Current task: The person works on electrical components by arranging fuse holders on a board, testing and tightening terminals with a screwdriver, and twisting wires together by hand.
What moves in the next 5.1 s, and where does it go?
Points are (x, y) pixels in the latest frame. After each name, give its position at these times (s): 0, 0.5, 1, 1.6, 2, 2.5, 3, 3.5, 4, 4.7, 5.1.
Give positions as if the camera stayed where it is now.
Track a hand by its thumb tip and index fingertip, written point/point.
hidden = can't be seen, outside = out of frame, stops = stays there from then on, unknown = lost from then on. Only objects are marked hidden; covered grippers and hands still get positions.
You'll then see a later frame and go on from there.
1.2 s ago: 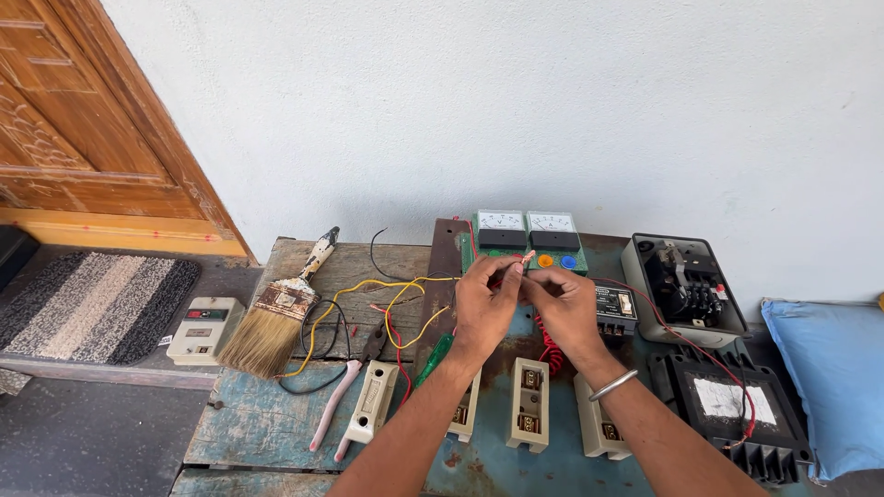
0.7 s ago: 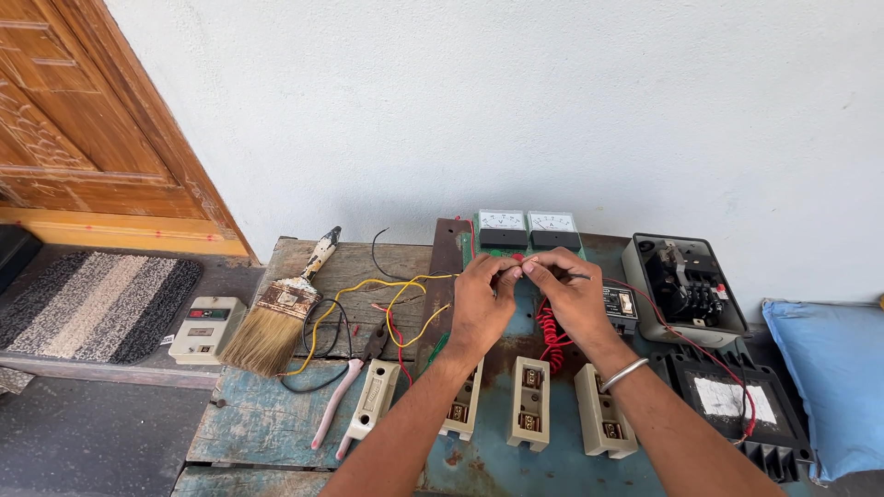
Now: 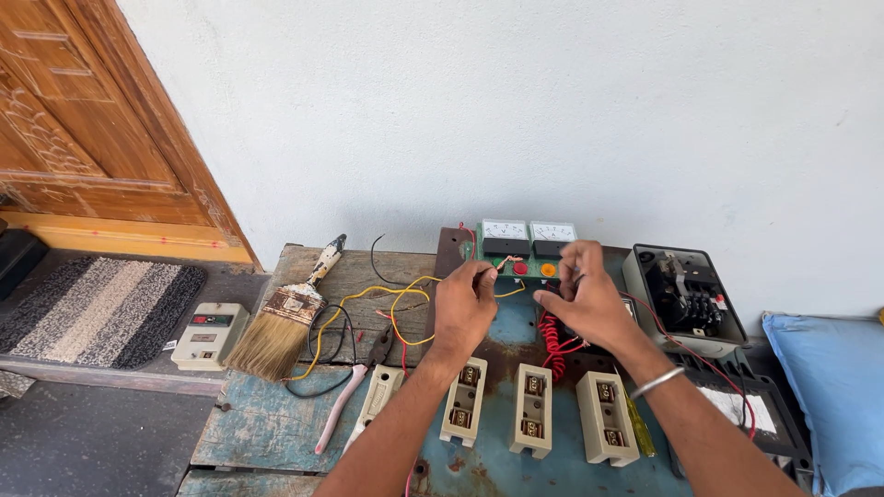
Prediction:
thin red wires with stripped ends: (503, 264) (516, 268) (513, 279) (519, 288) (528, 296) (534, 295) (530, 298) (535, 292) (538, 305) (522, 311) (514, 310)
left hand: (493, 271)/(492, 271) (507, 275)/(508, 272) (515, 286)/(513, 277) (519, 299)/(519, 288) (526, 310)/(522, 301) (526, 310)/(527, 302) (527, 309)/(521, 304) (520, 310)/(521, 303) (521, 314)/(525, 305) (509, 313)/(505, 309) (503, 318)/(507, 300)
right hand: (545, 296)/(567, 264) (513, 287)/(515, 299) (514, 295)/(514, 324) (528, 299)/(525, 277) (539, 291)/(542, 298) (539, 285)/(540, 284) (543, 304)/(543, 296) (544, 293)/(542, 303) (539, 303)/(551, 309) (548, 297)/(546, 285) (524, 317)/(527, 306)

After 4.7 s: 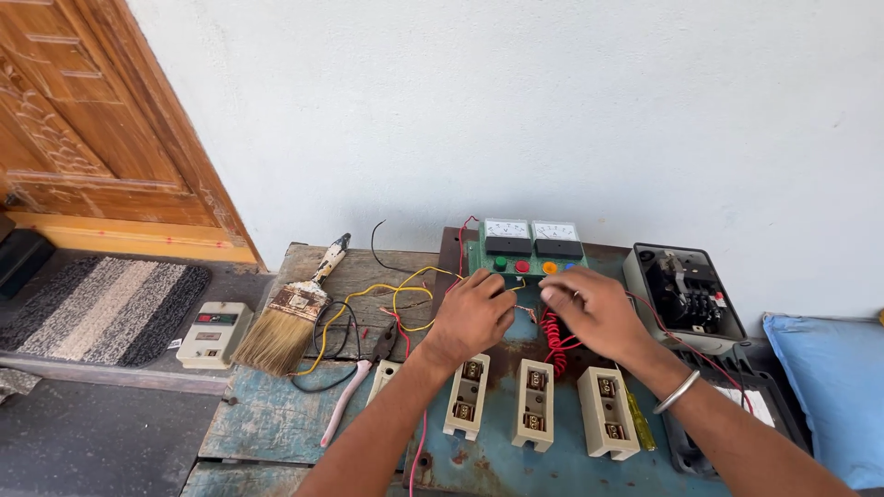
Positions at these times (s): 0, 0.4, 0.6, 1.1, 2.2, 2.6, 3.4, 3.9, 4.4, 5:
thin red wires with stripped ends: (522, 308) (513, 308) (521, 306) (521, 303) (483, 318) (495, 313) (510, 285) stops
left hand: (509, 310)/(505, 307) (503, 316)/(507, 298) (513, 318)/(513, 304) (511, 308)/(509, 301) (470, 318)/(480, 312) (479, 314)/(486, 309) (503, 297)/(505, 285) (502, 296)/(505, 282) (510, 297)/(513, 288) (515, 298)/(514, 291)
right hand: (547, 295)/(545, 283) (524, 314)/(526, 303) (528, 311)/(529, 303) (531, 309)/(526, 307) (489, 327)/(488, 322) (503, 311)/(499, 318) (519, 289)/(516, 287) (518, 287)/(511, 273) (526, 280)/(514, 281) (523, 278)/(517, 277)

